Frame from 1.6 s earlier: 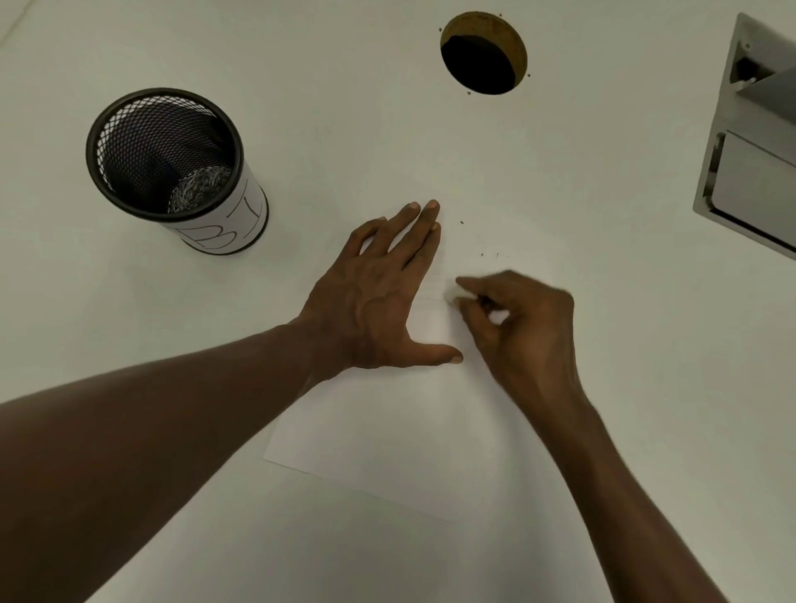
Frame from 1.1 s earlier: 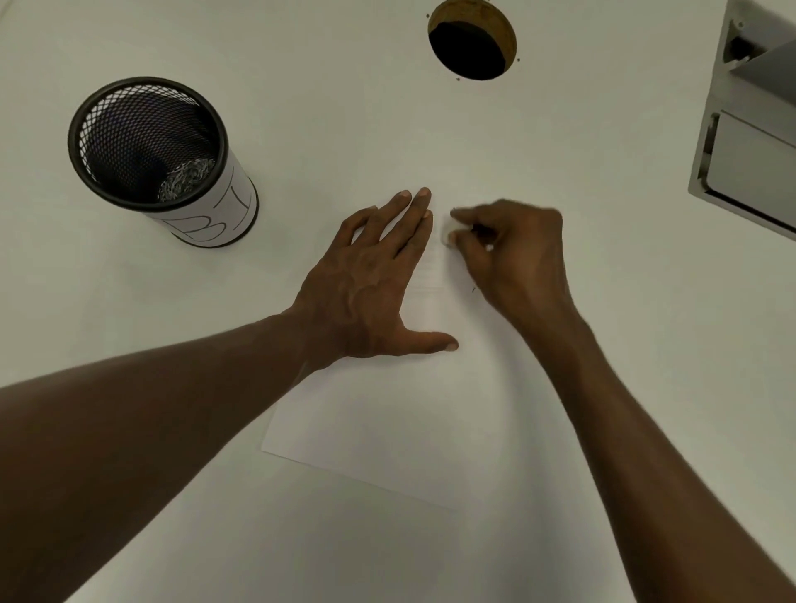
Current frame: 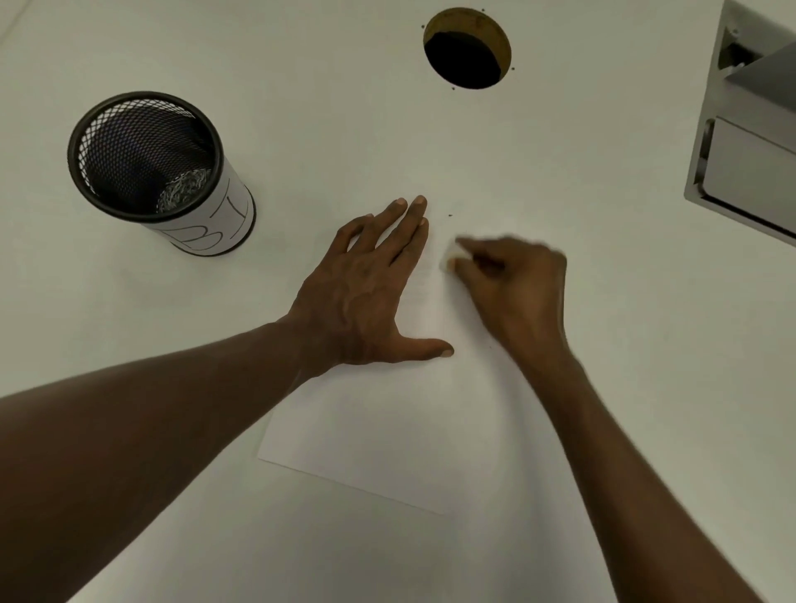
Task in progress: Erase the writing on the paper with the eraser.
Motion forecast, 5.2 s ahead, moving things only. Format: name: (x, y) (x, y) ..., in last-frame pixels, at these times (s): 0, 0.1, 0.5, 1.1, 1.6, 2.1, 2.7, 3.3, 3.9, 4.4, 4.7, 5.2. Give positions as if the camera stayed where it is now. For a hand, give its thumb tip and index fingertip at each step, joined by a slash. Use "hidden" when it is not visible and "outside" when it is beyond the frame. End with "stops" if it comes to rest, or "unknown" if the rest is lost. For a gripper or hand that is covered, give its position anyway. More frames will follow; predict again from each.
small white eraser: (454, 256) (457, 209) (463, 265) (457, 263) (436, 242) (432, 251) (445, 231) (432, 283) (432, 216) (428, 272) (432, 244) (433, 318)
left hand: (452, 340)/(413, 218) (454, 341)/(415, 219) (453, 337)/(414, 218) (412, 333)/(397, 201) (410, 334)/(396, 200) (410, 335)/(396, 201) (411, 334)/(400, 204) (428, 332)/(413, 212) (429, 330)/(413, 207) (427, 333)/(415, 209) stops
right hand: (458, 243)/(463, 226) (463, 205)/(465, 191) (464, 261)/(465, 248) (454, 261)/(459, 250) (433, 248)/(438, 234) (429, 253)/(430, 233) (437, 225)/(441, 214) (435, 286)/(428, 277) (434, 210)/(432, 207) (430, 288)/(423, 281) (434, 243)/(429, 235) (430, 324)/(425, 314)

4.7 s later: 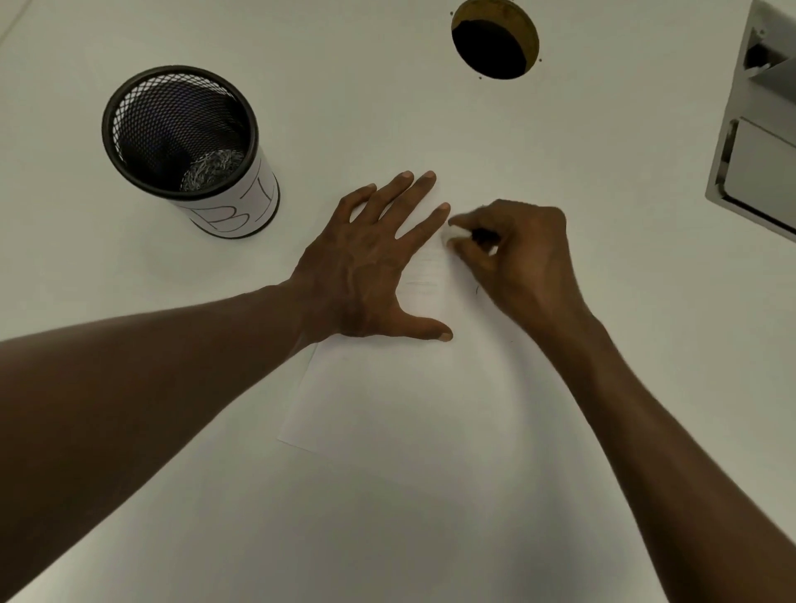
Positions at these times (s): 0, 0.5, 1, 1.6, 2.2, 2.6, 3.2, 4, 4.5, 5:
small white eraser: (456, 234) (456, 308) (456, 302) (460, 284) (459, 227) (468, 215) (440, 297) (457, 275) (465, 201) (431, 259)
left hand: (449, 328)/(440, 200) (449, 327)/(440, 199) (451, 322)/(437, 197) (431, 318)/(423, 190) (431, 315)/(419, 189) stops
right hand: (459, 233)/(453, 225) (453, 314)/(448, 303) (459, 307)/(456, 295) (459, 287)/(458, 272) (457, 229)/(457, 215) (470, 215)/(472, 199) (436, 305)/(433, 295) (459, 275)/(457, 265) (457, 216)/(458, 209) (425, 272)/(423, 256)

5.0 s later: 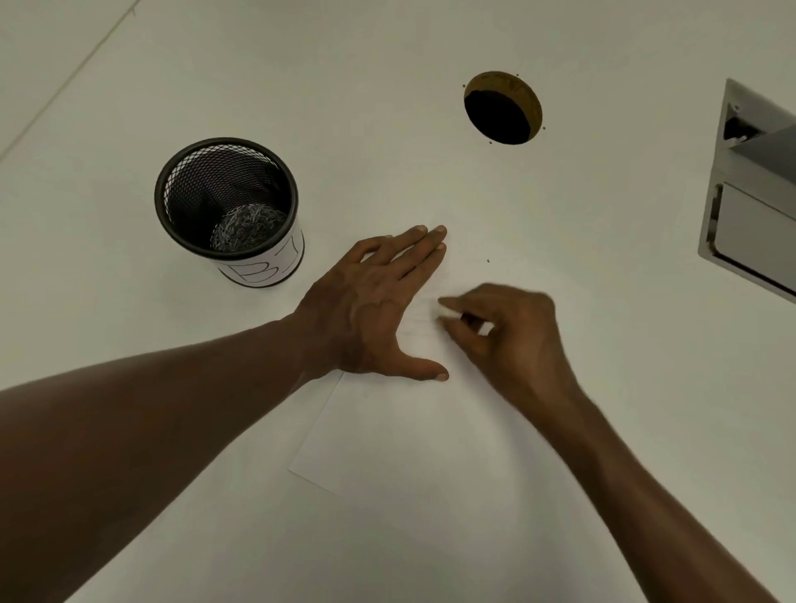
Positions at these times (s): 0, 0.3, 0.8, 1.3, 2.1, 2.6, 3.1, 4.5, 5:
small white eraser: (448, 311) (437, 309) (466, 266) (446, 312) (446, 348) (485, 328) (488, 280) (485, 277) (473, 269)
white sheet of paper: (448, 388) (446, 388) (450, 388) (449, 390) (445, 392) (465, 399) stops
left hand: (446, 362)/(432, 240) (446, 362)/(432, 240) (448, 362)/(433, 239) (447, 363)/(433, 241) (447, 366)/(433, 241) (444, 364)/(451, 253) (444, 361)/(448, 260) stops
right hand: (442, 322)/(441, 308) (439, 316)/(436, 302) (469, 268)/(469, 255) (440, 334)/(436, 317) (447, 344)/(441, 328) (484, 331)/(476, 312) (487, 284)/(489, 273) (471, 294)/(472, 284) (469, 276)/(473, 267)

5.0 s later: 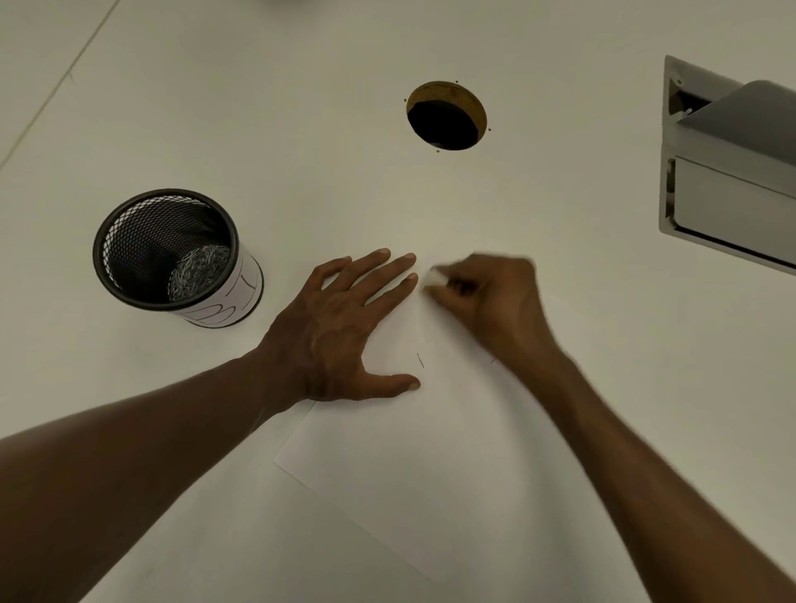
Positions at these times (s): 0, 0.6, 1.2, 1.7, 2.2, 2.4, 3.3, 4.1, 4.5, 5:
small white eraser: (434, 279) (415, 302) (430, 297) (433, 314) (508, 381) (510, 353) (420, 278) (472, 283) (492, 291) (557, 331)
white sheet of paper: (440, 410) (433, 411) (429, 406) (430, 401) (439, 391) (463, 400) (458, 389) stops
left hand: (418, 374)/(408, 272) (419, 375)/(407, 276) (417, 373)/(407, 274) (417, 372)/(407, 273) (419, 385)/(411, 284) (414, 437)/(385, 330) (414, 442)/(385, 318) (410, 428)/(384, 316) (407, 423)/(383, 317) (404, 419)/(380, 312)
right hand: (431, 287)/(434, 277) (410, 306)/(412, 302) (426, 297)/(428, 295) (438, 309)/(440, 302) (502, 376)/(500, 379) (506, 354)/(507, 352) (419, 273)/(423, 270) (460, 280)/(452, 294) (472, 272)/(485, 319) (583, 315)/(568, 289)

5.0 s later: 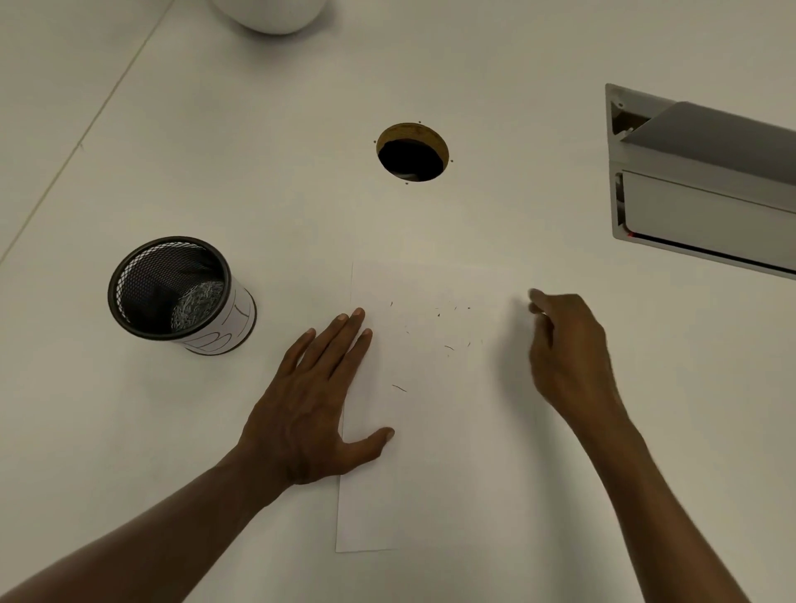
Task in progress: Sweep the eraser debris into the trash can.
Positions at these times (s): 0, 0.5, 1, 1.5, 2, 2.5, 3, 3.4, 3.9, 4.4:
small white eraser: (522, 335) (575, 360) stops
dark eraser debris: (438, 333) (438, 333) (448, 326) (411, 328) (378, 347) (388, 366) (349, 389) (336, 377) (316, 397) (306, 403)
left hand: (390, 425)/(363, 330) (394, 434)/(359, 332) (399, 438)/(360, 337) (399, 439)/(360, 334) (394, 435)/(356, 324) (409, 384)/(371, 292) (447, 320)/(431, 294) (447, 328)/(421, 300) (449, 325)/(424, 296) (449, 325)/(434, 288)
right hand: (544, 319)/(530, 296) (452, 427)/(456, 368) (391, 396)/(435, 338) (403, 326)/(445, 280) (384, 333)/(423, 282) (441, 384)/(471, 331) (349, 395)/(398, 343) (316, 376)/(374, 326) (272, 426)/(340, 364) (267, 428)/(335, 369)

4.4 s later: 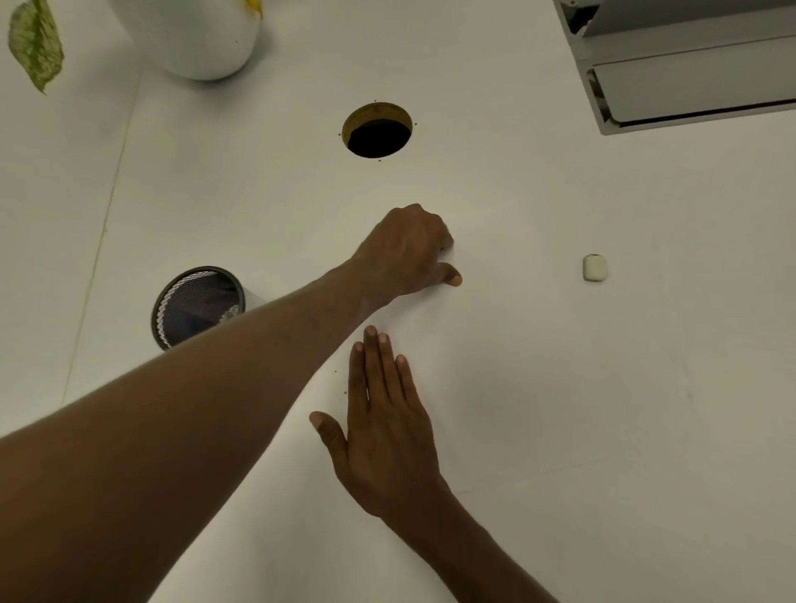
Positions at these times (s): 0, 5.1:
black mesh bin with label: (199, 310) outside
dark eraser debris: (342, 379) (221, 585)
left hand: (458, 275)/(436, 247) outside
right hand: (316, 411)/(362, 345) outside/(265, 488)

